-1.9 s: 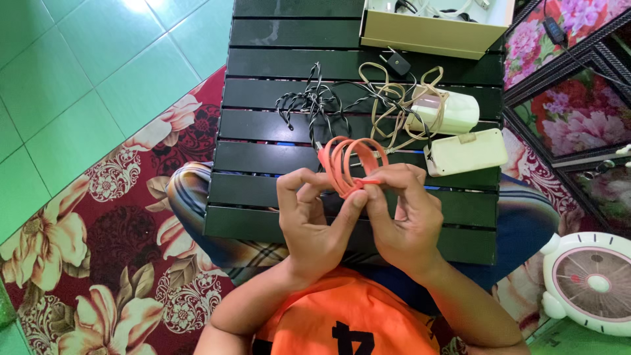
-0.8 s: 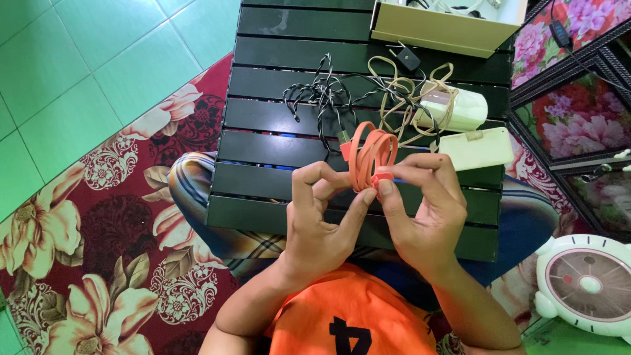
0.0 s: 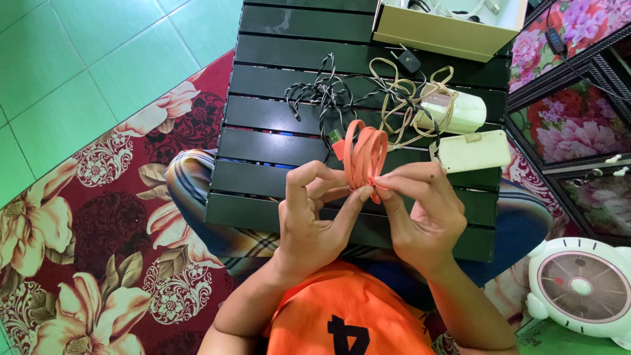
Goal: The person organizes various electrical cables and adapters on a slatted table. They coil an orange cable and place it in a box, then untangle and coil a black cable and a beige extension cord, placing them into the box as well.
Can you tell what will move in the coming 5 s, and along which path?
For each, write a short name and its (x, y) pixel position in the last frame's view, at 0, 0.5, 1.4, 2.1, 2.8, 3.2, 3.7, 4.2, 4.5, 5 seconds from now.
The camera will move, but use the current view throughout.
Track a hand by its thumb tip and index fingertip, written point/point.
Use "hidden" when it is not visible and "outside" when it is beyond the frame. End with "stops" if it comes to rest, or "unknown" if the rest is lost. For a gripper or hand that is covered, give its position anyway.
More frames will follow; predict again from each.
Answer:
orange USB cable: (363, 158) (365, 159) (382, 160) (390, 155) (392, 152) (388, 164) (404, 158) (391, 157) (389, 160) (388, 162)
left hand: (365, 190)/(331, 168) (360, 190)/(324, 174) (371, 195)/(342, 172) (373, 185)/(344, 165) (372, 184)/(349, 158) (369, 175)/(347, 157) (378, 192)/(359, 161) (382, 194)/(382, 175) (382, 198)/(379, 177) (380, 196)/(378, 178)
right hand: (377, 185)/(383, 178) (374, 190)/(383, 186) (385, 195)/(393, 186) (381, 185)/(391, 180) (385, 181)/(390, 179) (381, 186)/(385, 182) (392, 187)/(398, 184) (399, 188)/(404, 185) (395, 193)/(403, 193) (391, 197)/(398, 195)

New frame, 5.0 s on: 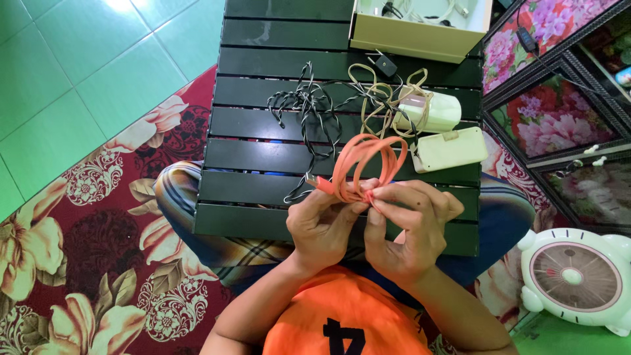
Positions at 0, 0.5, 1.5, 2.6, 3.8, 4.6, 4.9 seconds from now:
orange USB cable: (368, 168) (376, 162) (376, 163) (378, 151) (360, 140) (365, 142) (373, 139)
left hand: (363, 201)/(360, 184) (363, 196)/(362, 177) (354, 193)/(361, 172) (348, 166)/(317, 139) (345, 126)/(349, 112) (342, 131)/(336, 104) (359, 159)/(364, 135)
right hand: (372, 202)/(379, 199) (371, 199)/(379, 198) (368, 212)/(384, 218) (401, 149)/(401, 127) (374, 143)/(384, 112) (390, 134)/(388, 130) (397, 129)/(385, 121)

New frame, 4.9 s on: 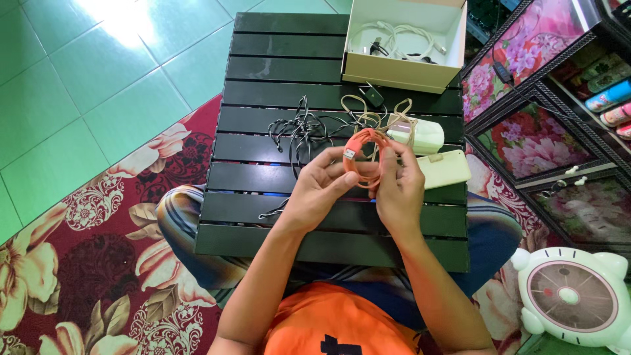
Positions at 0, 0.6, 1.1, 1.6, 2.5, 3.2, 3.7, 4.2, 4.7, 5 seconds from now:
orange USB cable: (366, 158) (352, 150) (345, 158) (358, 151) (430, 7) (419, 27) (415, 32) (410, 38) (409, 45) (405, 48)
left hand: (353, 175)/(357, 154) (356, 180)/(357, 157) (322, 161)/(339, 143) (343, 155)/(347, 137) (394, 8)/outside (409, 2)/(399, 15) (401, 14)/(391, 19) (398, 20)/(385, 22) (393, 34)/(385, 38) (389, 34)/(381, 40)
right hand: (388, 148)/(376, 142) (370, 163)/(370, 149) (361, 165)/(362, 143) (385, 146)/(384, 135) outside/(463, 1) (438, 21)/(443, 25) (431, 28)/(435, 33) (426, 39)/(432, 41) (431, 45)/(432, 55) (436, 52)/(431, 56)

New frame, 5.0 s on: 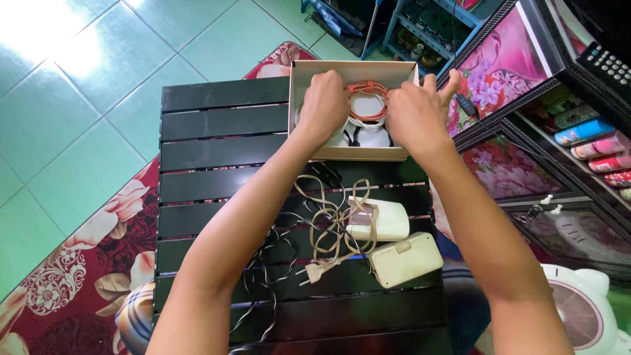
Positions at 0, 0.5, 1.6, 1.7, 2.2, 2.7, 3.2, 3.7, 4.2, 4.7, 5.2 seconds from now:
orange USB cable: (367, 102) (387, 87) stops
left hand: (348, 89)/(342, 94) (312, 109)/(292, 75) (189, 197)/(131, 168) (188, 196)/(130, 167) (192, 197)/(133, 167) (196, 201)/(138, 169) (227, 220)/(170, 177) (254, 277)/(196, 227) outside/(205, 298) outside/(263, 296) (328, 300)/(289, 239)
right hand: (399, 104)/(395, 106) (368, 104)/(379, 74) (211, 181)/(195, 133) (209, 182)/(193, 134) (216, 179)/(200, 134) (226, 183)/(213, 139) (264, 196)/(257, 146) (282, 252)/(278, 200) (322, 303)/(326, 260) (366, 340)/(367, 306) (378, 284)/(379, 240)

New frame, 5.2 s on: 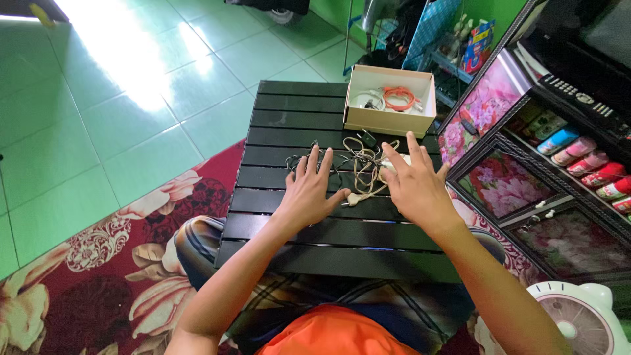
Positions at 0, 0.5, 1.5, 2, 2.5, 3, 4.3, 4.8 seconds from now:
black twisted cable with plug: (302, 164) (310, 166) (309, 156) (301, 146) (286, 146) (280, 145) (268, 153) (271, 151)
white cylindrical adapter: (396, 163) (390, 169) (358, 165) (357, 165) (357, 165) (355, 164) (427, 169) (402, 165)
beige extension socket with cord: (434, 186) (434, 186) (380, 180) (395, 170) (396, 148) (354, 136) stops
left hand: (348, 194)/(328, 148) (339, 180)/(330, 152) (325, 152)/(311, 151) (288, 141)/(292, 131) (284, 143)/(273, 127) (347, 157)/(347, 130) (320, 133)/(314, 136) (316, 149)/(322, 132)
right hand: (384, 175)/(387, 147) (368, 188)/(382, 146) (358, 188)/(367, 153) (379, 174)/(387, 150) (372, 160)/(384, 159) (364, 185)/(366, 148) (421, 179)/(446, 179) (415, 167)/(419, 160)

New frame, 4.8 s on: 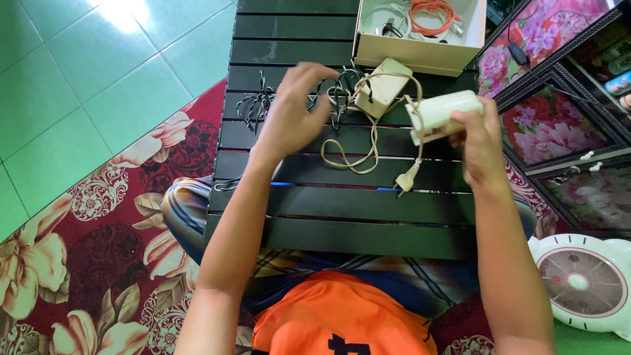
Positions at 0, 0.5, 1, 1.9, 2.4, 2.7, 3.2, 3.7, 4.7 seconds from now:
black twisted cable with plug: (264, 105) (264, 105) (299, 113) (328, 110) (337, 112) (338, 102) (341, 98) (337, 120) (346, 110)
white cylindrical adapter: (445, 115) (434, 106) (412, 99) (416, 99) (416, 99) (416, 99) (416, 99) (416, 99) hidden
left hand: (326, 98)/(333, 73) (333, 109)/(330, 75) (296, 126)/(286, 84) (290, 111)/(295, 112) (343, 147)/(331, 94) (327, 117)/(315, 93) (250, 86)/(244, 86) (270, 77)/(277, 94) (291, 83)/(297, 98)
right hand: (460, 113)/(465, 100) (447, 104)/(452, 89) (404, 113)/(415, 107) (375, 113)/(373, 112) (406, 94)/(400, 93) (431, 81)/(424, 88) (496, 79)/(486, 86) (445, 97)/(466, 68) (410, 80)/(403, 86)

